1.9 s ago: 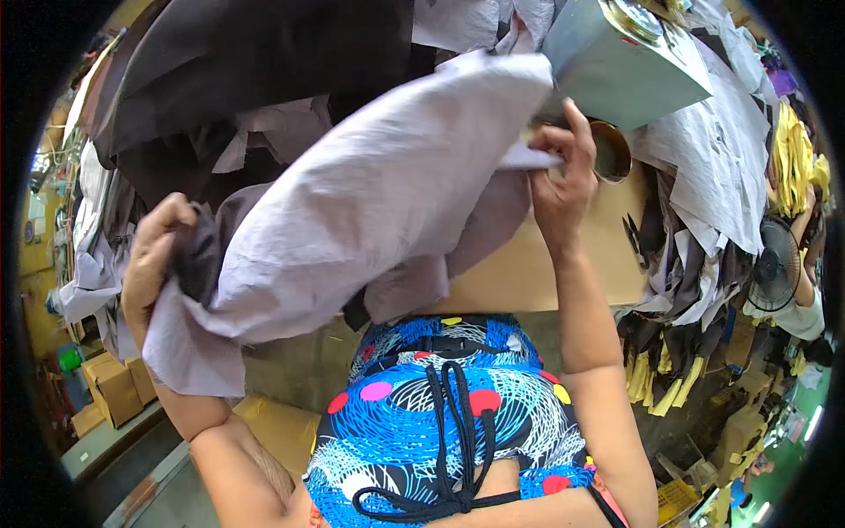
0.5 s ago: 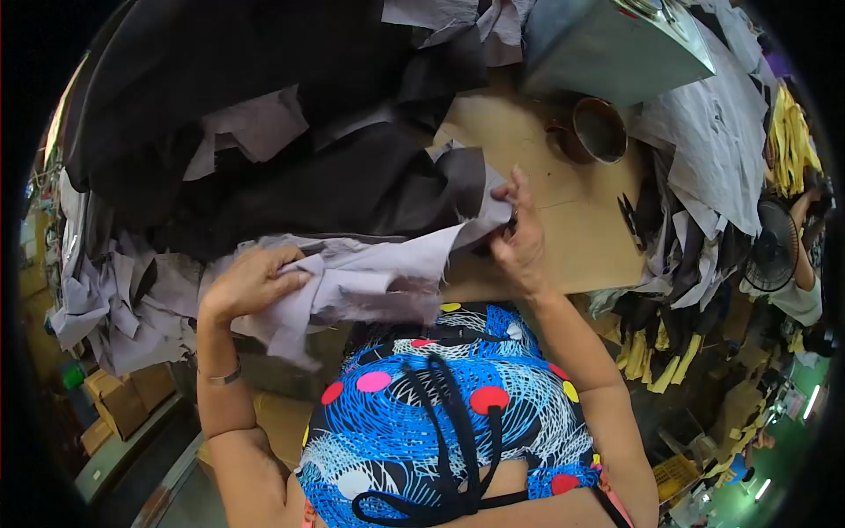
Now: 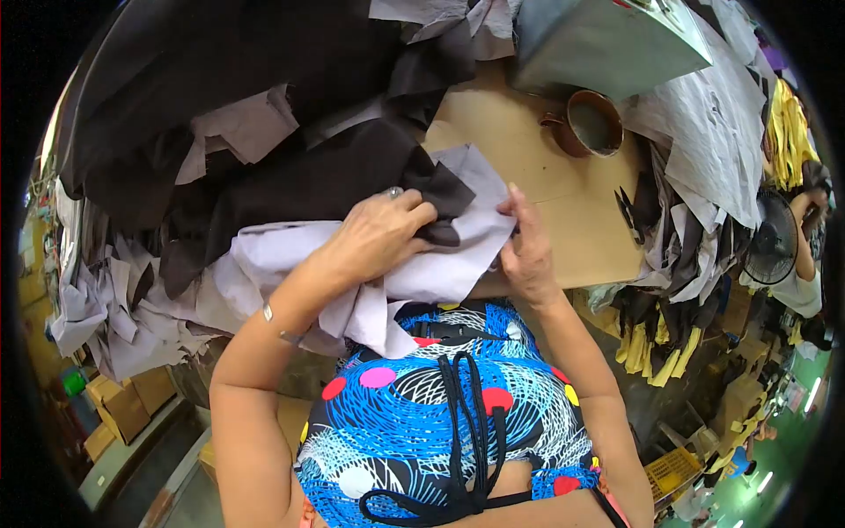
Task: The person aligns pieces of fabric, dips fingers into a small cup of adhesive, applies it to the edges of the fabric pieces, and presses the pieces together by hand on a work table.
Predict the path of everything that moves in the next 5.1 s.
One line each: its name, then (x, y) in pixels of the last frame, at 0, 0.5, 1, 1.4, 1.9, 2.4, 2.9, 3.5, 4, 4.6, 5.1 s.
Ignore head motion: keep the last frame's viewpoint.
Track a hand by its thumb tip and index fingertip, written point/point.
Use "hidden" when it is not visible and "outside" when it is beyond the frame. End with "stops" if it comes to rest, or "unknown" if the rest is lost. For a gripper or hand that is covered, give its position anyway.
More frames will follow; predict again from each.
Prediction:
lavender and dark brown sewn fabric piece: (337, 231) (346, 225) (348, 228) (331, 230) (335, 222) (346, 221) (338, 244) (344, 217) (393, 196) (378, 176) (386, 168)
left hand: (424, 245)/(429, 216) (370, 233)/(358, 223) (432, 228)/(427, 205) (395, 217)/(395, 199) (391, 259)/(401, 231) (354, 249)/(367, 247) (380, 268)/(365, 234) (328, 164)/(350, 144) (475, 119)/(488, 89) (453, 132)/(473, 120) (457, 117)/(464, 112)
right hand: (508, 234)/(509, 186) (506, 197)/(465, 151) (565, 208)/(549, 157) (556, 209)/(535, 176) (533, 233)/(517, 202) (551, 219)/(546, 206) (542, 215)/(547, 160) (487, 247)/(493, 202) (499, 244)/(520, 197) (496, 240)/(519, 191) (504, 240)/(522, 195)

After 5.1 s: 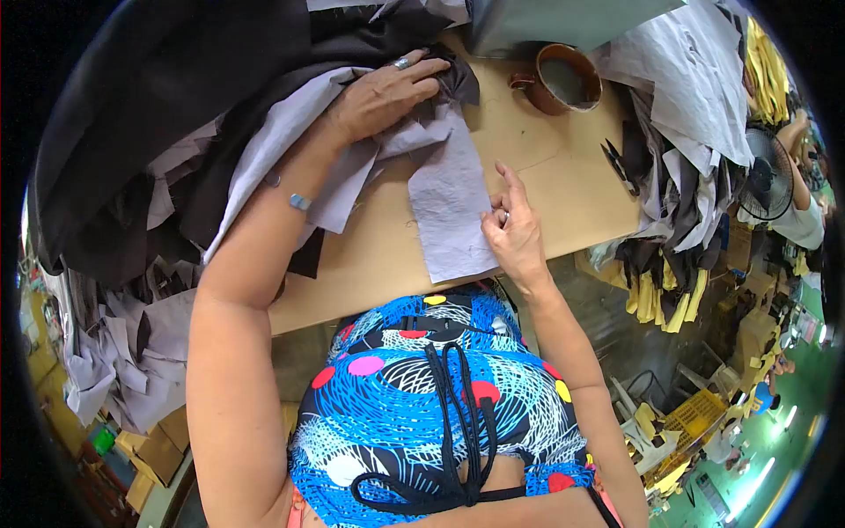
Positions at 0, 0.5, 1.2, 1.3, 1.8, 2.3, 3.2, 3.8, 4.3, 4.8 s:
lavender and dark brown sewn fabric piece: (350, 165) (353, 166) (339, 143) (339, 145) (353, 155) (345, 147) (346, 136) (336, 137) stops
left hand: (415, 95)/(422, 89) (415, 112)/(427, 95) (435, 137)/(435, 97) (427, 117)/(433, 94) (401, 133)/(415, 104) (441, 107)/(442, 78) (452, 90)/(440, 71) (450, 112)/(446, 73) (452, 118)/(446, 64) (447, 125)/(438, 60)
right hand: (490, 216)/(501, 166) (481, 217)/(489, 167) (498, 114)/(503, 64) (516, 138)/(520, 85) (485, 213)/(479, 163) (493, 221)/(476, 167) (491, 219)/(467, 175) (578, 122)/(574, 88) (502, 139)/(486, 118) (470, 119)/(454, 105)

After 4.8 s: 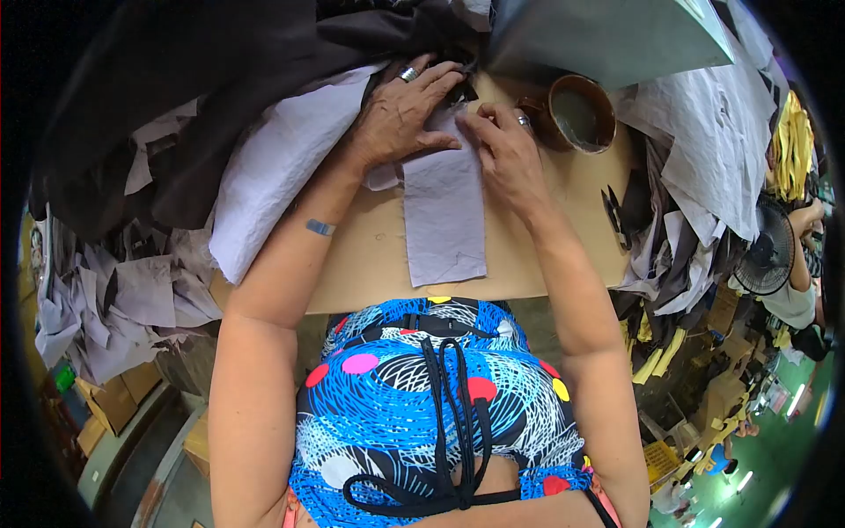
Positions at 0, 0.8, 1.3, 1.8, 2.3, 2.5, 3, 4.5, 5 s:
left hand: (453, 141)/(459, 72) (438, 127)/(458, 74) (426, 100)/(461, 75) (424, 99)/(462, 76) (438, 99)/(466, 76) (436, 100)/(464, 76) (434, 100)/(464, 76) (437, 99)/(465, 75) (448, 115)/(478, 75)
right hand: (477, 140)/(465, 121) (480, 155)/(463, 135) (498, 182)/(481, 165) (504, 230)/(488, 210) (536, 211)/(516, 189) (593, 170)/(596, 128) (590, 197)/(581, 170) (512, 286)/(494, 264) (543, 254)/(535, 232)

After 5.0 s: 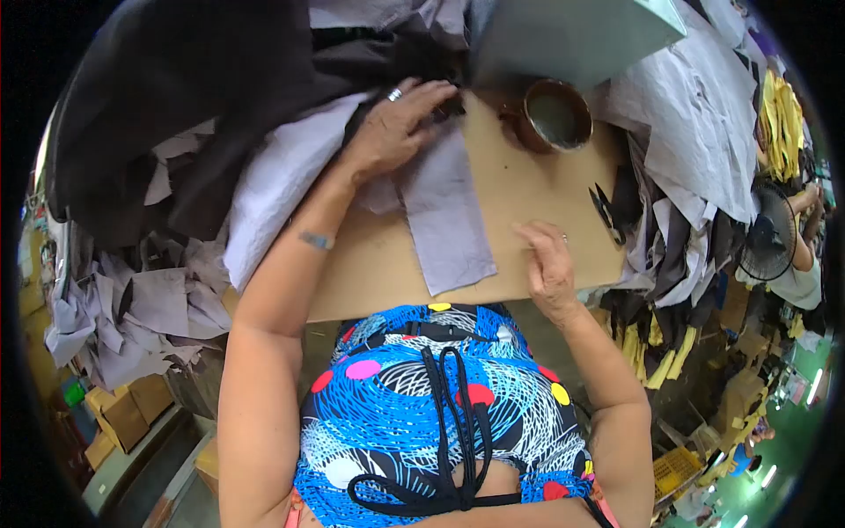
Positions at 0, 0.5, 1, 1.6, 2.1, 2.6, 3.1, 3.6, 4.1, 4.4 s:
lavender and dark brown sewn fabric piece: (323, 152) (339, 166) (204, 76) (120, 73) (112, 99) stops
lavender and dark brown sewn fabric piece: (693, 125) (693, 125) (693, 125) (693, 125) (706, 110) (687, 179) (666, 188) (382, 316) (221, 238) (238, 227)
left hand: (430, 129)/(453, 89) (331, 115)/(331, 112) unknown
right hand: (532, 253)/(519, 231) (529, 240)/(532, 206) (529, 245)/(535, 207) (676, 184)/(715, 152) (698, 107)/(712, 83) (706, 301)/(730, 276) (698, 258)/(707, 253) (542, 376)/(530, 223) (435, 215)/(432, 147) (448, 309)/(434, 231)

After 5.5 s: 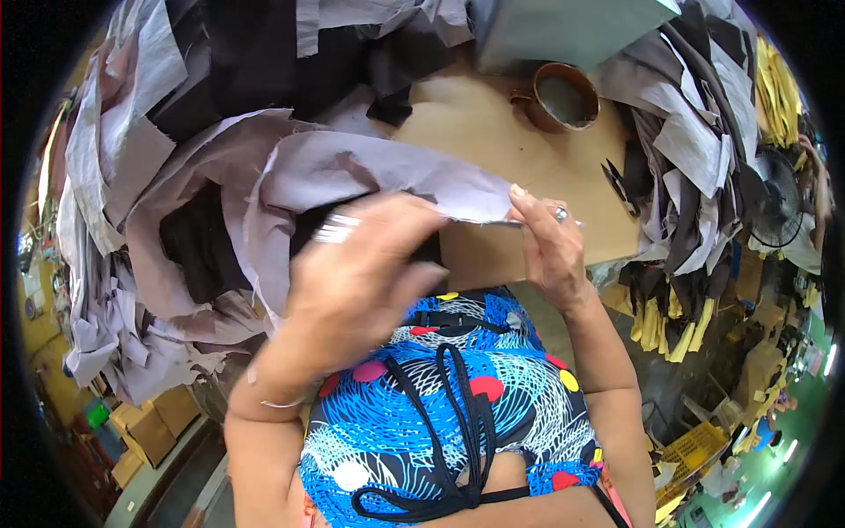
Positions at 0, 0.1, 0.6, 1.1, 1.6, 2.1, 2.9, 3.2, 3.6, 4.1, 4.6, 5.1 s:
lavender and dark brown sewn fabric piece: (297, 205) (290, 208) (280, 232) (310, 228) (342, 199) (325, 184) (299, 181) (326, 197) (331, 195) (331, 191) (332, 190) (322, 191)
left hand: (418, 264)/(435, 209) (430, 237)/(441, 196) (280, 225)/(283, 161) (297, 240)/(321, 196) (365, 300)/(387, 252) (375, 213)/(374, 186) (328, 187)/(353, 157) (373, 241)/(403, 214) (386, 236)/(415, 207) (396, 224)/(424, 194) (395, 220)/(425, 189) (392, 226)/(420, 197)
right hand: (526, 221)/(513, 190) (527, 241)/(507, 213) (605, 206)/(635, 158) (634, 117)/(630, 72) (540, 178)/(519, 148) (543, 128)/(514, 90) (520, 137)/(487, 107) (521, 178)/(498, 151) (598, 131)/(584, 95) (599, 125)/(582, 104) (552, 203)/(541, 168) (546, 199)/(545, 164)

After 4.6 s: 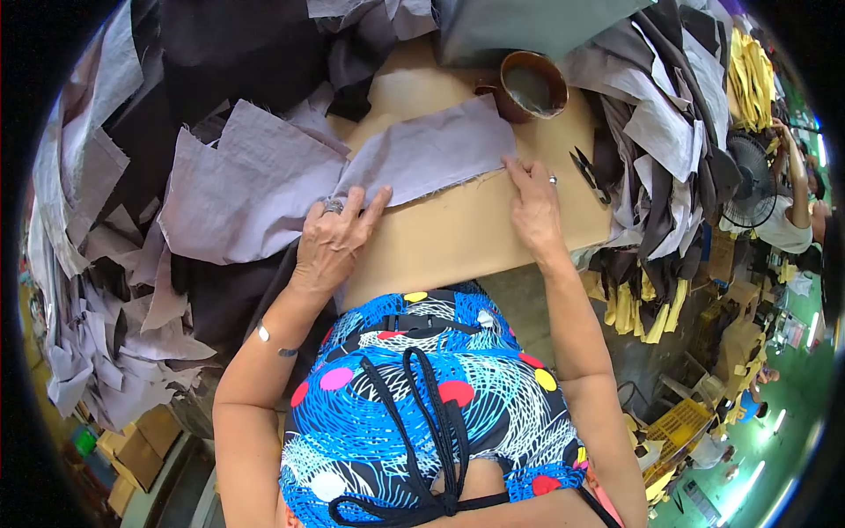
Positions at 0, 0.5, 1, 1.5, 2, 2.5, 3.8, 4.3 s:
left hand: (358, 219)/(388, 186) (355, 226)/(383, 194) (352, 227)/(382, 197) (355, 226)/(382, 197) (355, 228)/(381, 197) (357, 229)/(380, 197) (343, 250)/(351, 225) (338, 260)/(348, 238)
right hand: (520, 193)/(507, 158) (514, 190)/(512, 154) (473, 210)/(466, 174) (449, 213)/(430, 188) (556, 118)/(546, 96) (471, 210)/(447, 182) (414, 234)/(389, 197) (388, 248)/(363, 214)

